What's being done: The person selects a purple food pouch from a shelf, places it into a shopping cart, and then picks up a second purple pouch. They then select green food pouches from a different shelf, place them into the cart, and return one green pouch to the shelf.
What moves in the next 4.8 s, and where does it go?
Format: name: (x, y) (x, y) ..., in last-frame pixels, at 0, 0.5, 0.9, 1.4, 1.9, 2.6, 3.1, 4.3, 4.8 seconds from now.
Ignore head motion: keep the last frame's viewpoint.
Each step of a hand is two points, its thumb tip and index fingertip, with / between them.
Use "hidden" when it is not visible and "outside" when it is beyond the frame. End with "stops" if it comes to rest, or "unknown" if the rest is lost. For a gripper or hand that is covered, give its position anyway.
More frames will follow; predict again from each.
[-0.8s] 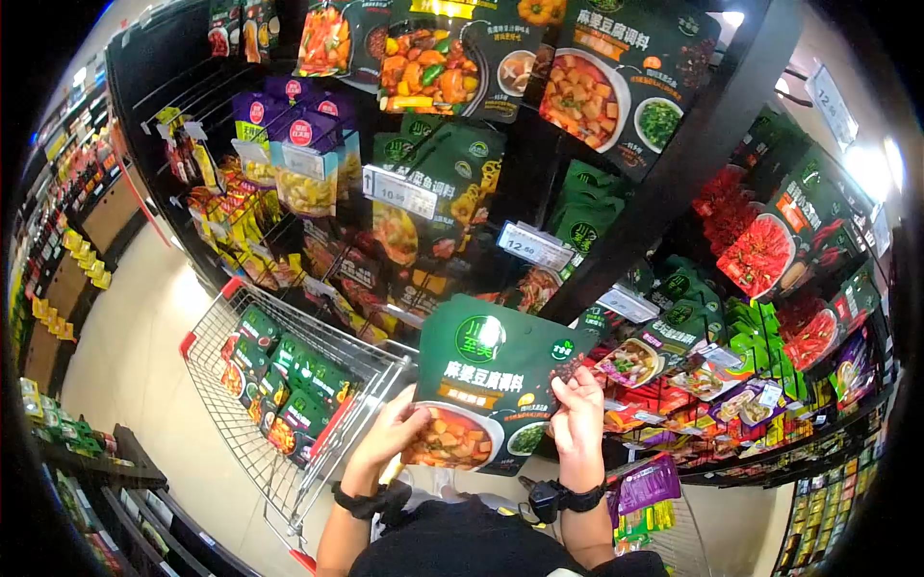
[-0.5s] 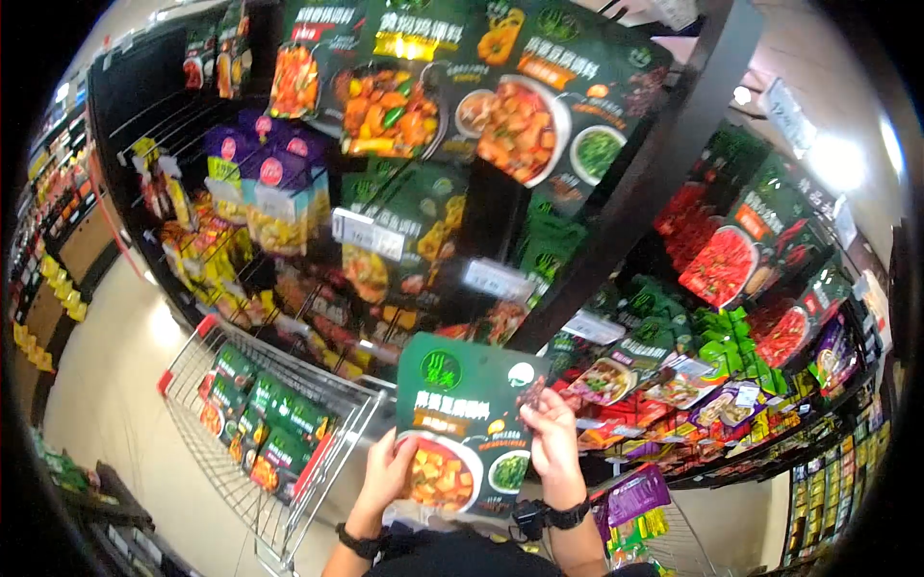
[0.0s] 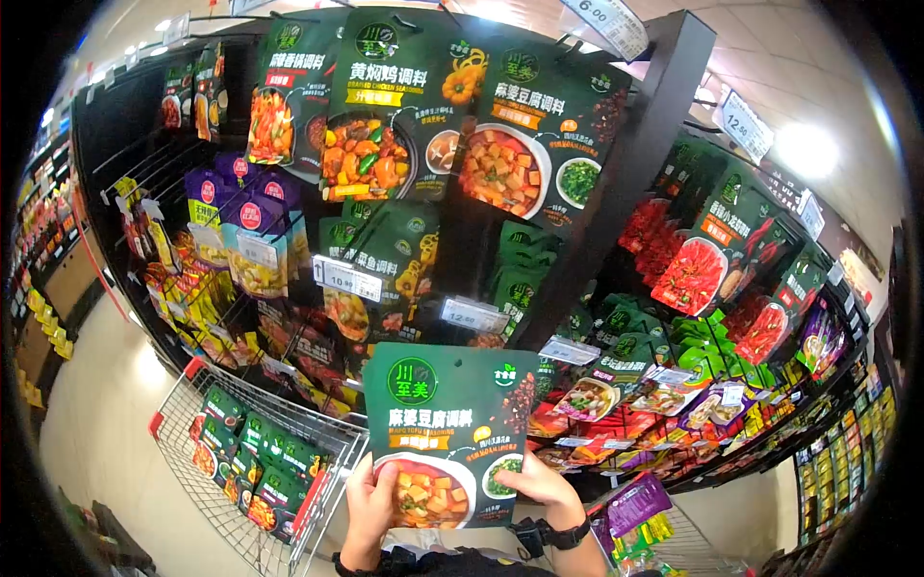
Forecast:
green mapo tofu seasoning pouch: (448, 437) (429, 434) (431, 444) (438, 457) (446, 472) (455, 484) (459, 489) (462, 491) (454, 496)
bunch of green mapo tofu seasoning pouches: hidden hidden (413, 346) (413, 371) (428, 387) (445, 401) (450, 408) (464, 422) (452, 451)
left hand: (395, 464)/(399, 450) (384, 464)/(375, 433) (394, 479)/(366, 435) (397, 474)/(367, 440) (409, 490)/(373, 451) (414, 499)/(382, 452) (414, 501)/(386, 455) (417, 500)/(402, 468) (397, 503)/(399, 481)
right hand: (490, 474)/(488, 440) (474, 469)/(479, 430) (472, 478)/(483, 432) (475, 494)/(488, 436) (511, 450)/(502, 440) (499, 473)/(502, 455) (505, 474)/(506, 455) (511, 462)/(513, 446) (516, 437)/(531, 369)

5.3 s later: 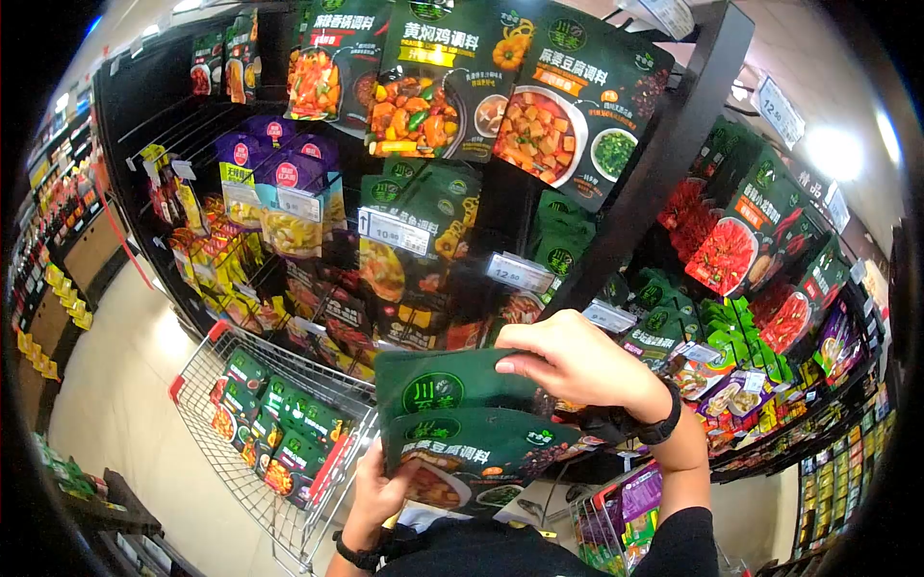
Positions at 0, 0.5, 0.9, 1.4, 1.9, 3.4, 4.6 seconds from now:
green mapo tofu seasoning pouch: (474, 462) (378, 408) (387, 431) (374, 456) (361, 458) (343, 469) (574, 99)
bunch of green mapo tofu seasoning pouches: (462, 389) (487, 215) (509, 73) (545, 85) (532, 87) (540, 97) hidden
left hand: (415, 467)/(403, 432) (341, 429)/(346, 422) (353, 460)/(350, 448) (349, 483)/(343, 462) (335, 480)/(332, 465) (318, 485)/(318, 474) (536, 90)/(545, 78)
right hand: (505, 367)/(511, 355) (598, 157)/(601, 152) (614, 25)/(618, 32) (630, 26)/(644, 33) (635, 32)/(642, 38) (617, 37)/(641, 29) (700, 140)/(695, 143)

